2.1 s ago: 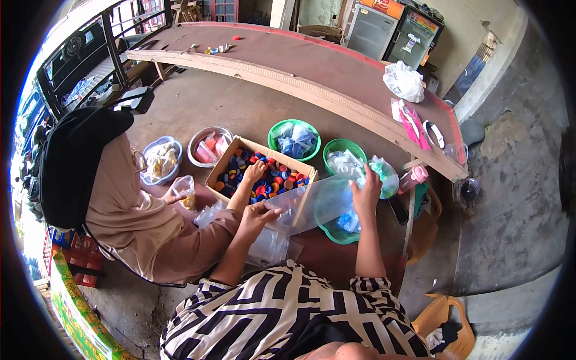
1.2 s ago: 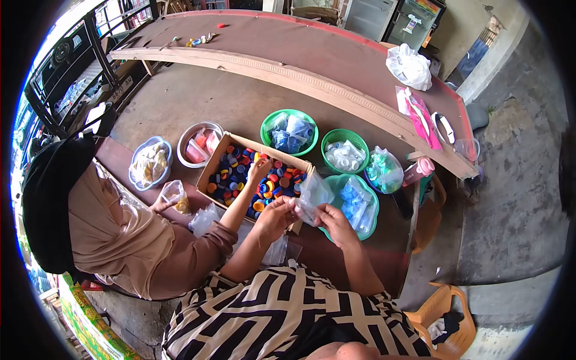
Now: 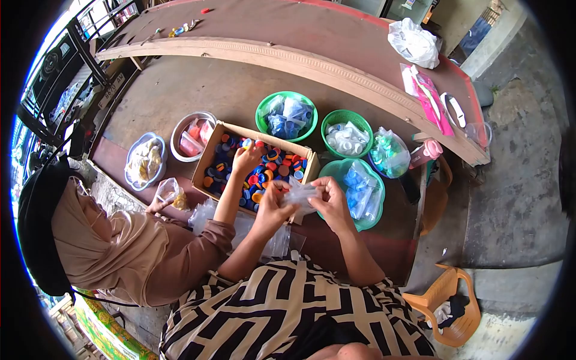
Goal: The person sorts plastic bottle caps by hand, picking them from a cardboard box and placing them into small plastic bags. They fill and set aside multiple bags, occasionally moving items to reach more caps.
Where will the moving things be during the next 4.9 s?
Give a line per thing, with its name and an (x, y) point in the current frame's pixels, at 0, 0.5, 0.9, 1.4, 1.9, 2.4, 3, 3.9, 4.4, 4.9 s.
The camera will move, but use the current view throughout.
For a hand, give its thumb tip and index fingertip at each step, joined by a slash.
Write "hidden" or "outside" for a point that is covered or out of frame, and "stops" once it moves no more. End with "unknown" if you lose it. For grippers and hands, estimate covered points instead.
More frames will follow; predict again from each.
clear plastic bag: (301, 196) (291, 173) (297, 184) (292, 241) (285, 247) (286, 236) (272, 221) (271, 217) (275, 223) (273, 227)
left hand: (294, 202)/(288, 188) (276, 176)/(285, 165) (296, 192)/(300, 173) (299, 250)/(300, 229) (292, 263)/(293, 221) (292, 248)/(289, 218) (279, 232)/(271, 204) (278, 227)/(272, 201) (281, 233)/(275, 208) (281, 238)/(274, 211)
right hand: (310, 196)/(313, 183) (302, 168)/(299, 149) (303, 193)/(300, 188) (296, 248)/(296, 240) (291, 249)/(285, 236) (289, 236)/(284, 230) (289, 172)/(286, 168) (271, 192)/(274, 175) (272, 197)/(267, 187) (276, 180)/(275, 177)

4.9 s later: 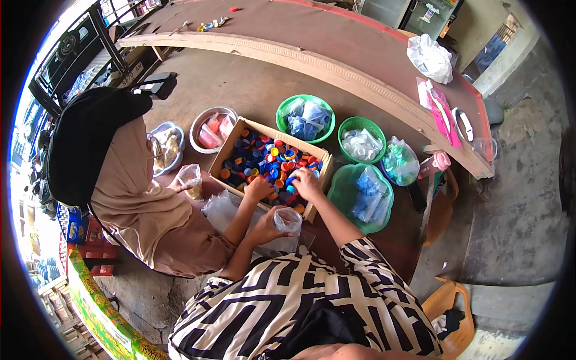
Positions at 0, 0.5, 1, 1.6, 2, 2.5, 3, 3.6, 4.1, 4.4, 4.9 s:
blue bottle cap: hidden hidden hidden hidden (263, 147) (287, 212) hidden hidden hidden hidden hidden
left hand: (294, 233)/(289, 207) (294, 228)/(288, 203) (290, 224)/(288, 204) (258, 175)/(261, 170) (289, 219)/(289, 197) (293, 227)/(290, 204) (289, 236)/(285, 209) (289, 230)/(283, 207) (287, 220)/(281, 200) (294, 224)/(290, 202) (291, 225)/(289, 203)
right hand: (292, 178)/(291, 175) (289, 214)/(291, 210) (289, 169)/(288, 167) (244, 150)/(239, 148) (267, 148)/(265, 141) (290, 215)/(287, 206) (289, 231)/(284, 221) (305, 182)/(301, 180) (301, 182)/(303, 181) (298, 214)/(296, 210) (302, 182)/(300, 178)

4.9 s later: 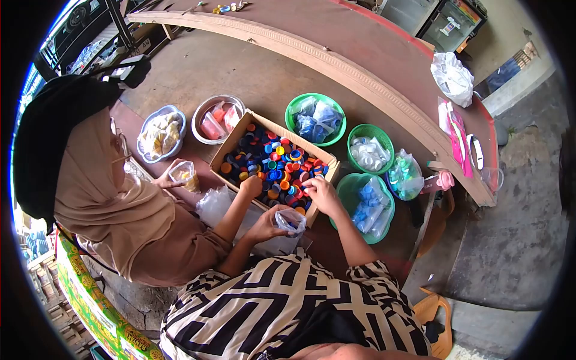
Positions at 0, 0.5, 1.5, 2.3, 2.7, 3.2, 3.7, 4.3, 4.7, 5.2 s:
clear plastic bag: (291, 222) (292, 222) (294, 229) (292, 233) (288, 225) (287, 223) (288, 220) (288, 233) (294, 245) (300, 245)
left hand: (292, 232)/(292, 208) (291, 231)/(293, 209) (293, 236)/(295, 212) (288, 241)/(293, 215) (286, 233)/(289, 208) (285, 229)/(288, 205) (288, 229)/(289, 205) (287, 241)/(293, 215) (291, 252)/(301, 228) (297, 237)/(296, 221)
right hand: (306, 188)/(305, 183) (278, 175)/(275, 171) (300, 222)/(303, 224) (300, 220)/(299, 218) (292, 191)/(289, 186) (239, 162)/(237, 159) (281, 179)/(279, 166) (294, 238)/(286, 226) (299, 250)/(293, 241) (316, 248)/(316, 239)

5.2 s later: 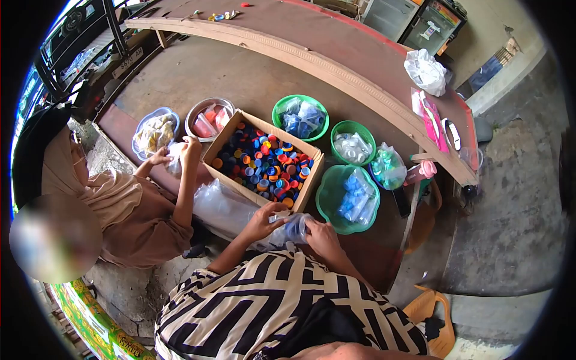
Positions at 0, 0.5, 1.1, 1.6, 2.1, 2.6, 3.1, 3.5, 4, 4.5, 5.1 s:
clear plastic bag: (290, 229) (291, 221) (278, 212) (277, 212) (275, 221) (246, 205) (243, 198) (260, 192) (248, 201) (247, 204) (235, 213)
left hand: (286, 220)/(285, 206) (296, 226)/(292, 205) (266, 201)/(277, 195) (267, 201)/(283, 195) (266, 208)/(281, 201) (238, 199)/(243, 187) (225, 185)/(236, 174) (230, 191)/(229, 188) (219, 214)/(217, 215) (226, 217)/(225, 218) (210, 207)/(208, 213)
right hand: (305, 232)/(305, 223) (294, 227)/(294, 217) (295, 179)/(296, 177) (298, 180)/(297, 180) (300, 182)/(301, 182) (301, 184)/(301, 183) (300, 178)/(301, 177) (297, 180)/(301, 177) stops

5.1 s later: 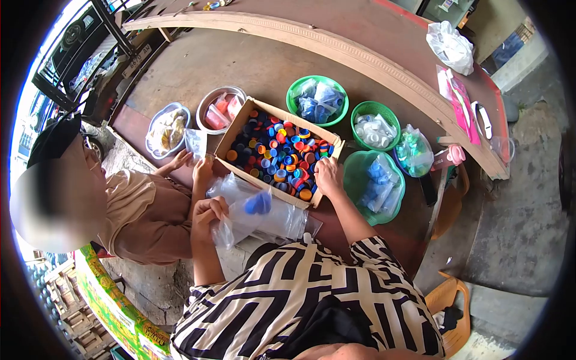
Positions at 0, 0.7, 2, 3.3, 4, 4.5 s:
clear plastic bag: (245, 214) (274, 209) (274, 192) (281, 193) (283, 196) (284, 199)
blue bottle cap: hidden hidden hidden (296, 149) (303, 163) hidden
left hand: (219, 210)/(217, 216) (259, 201)/(274, 191) (262, 186)/(277, 175) (270, 186)/(285, 177) (273, 189)/(286, 178) (277, 195)/(289, 182)
right hand: (316, 171)/(318, 168) (300, 154)/(290, 151) (278, 176)/(269, 166) (297, 155)/(296, 143) (308, 161)/(307, 156) (294, 194)/(291, 189)

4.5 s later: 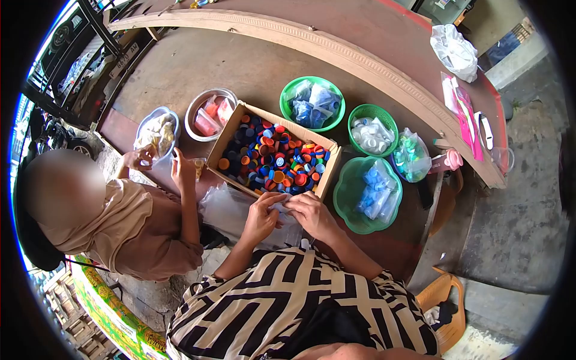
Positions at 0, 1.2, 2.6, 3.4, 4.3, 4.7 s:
right hand: (291, 209)/(288, 203) (309, 158)/(306, 149) (304, 159)/(304, 160) (314, 169)/(311, 171) (308, 183)/(305, 179) (298, 187)/(299, 183)

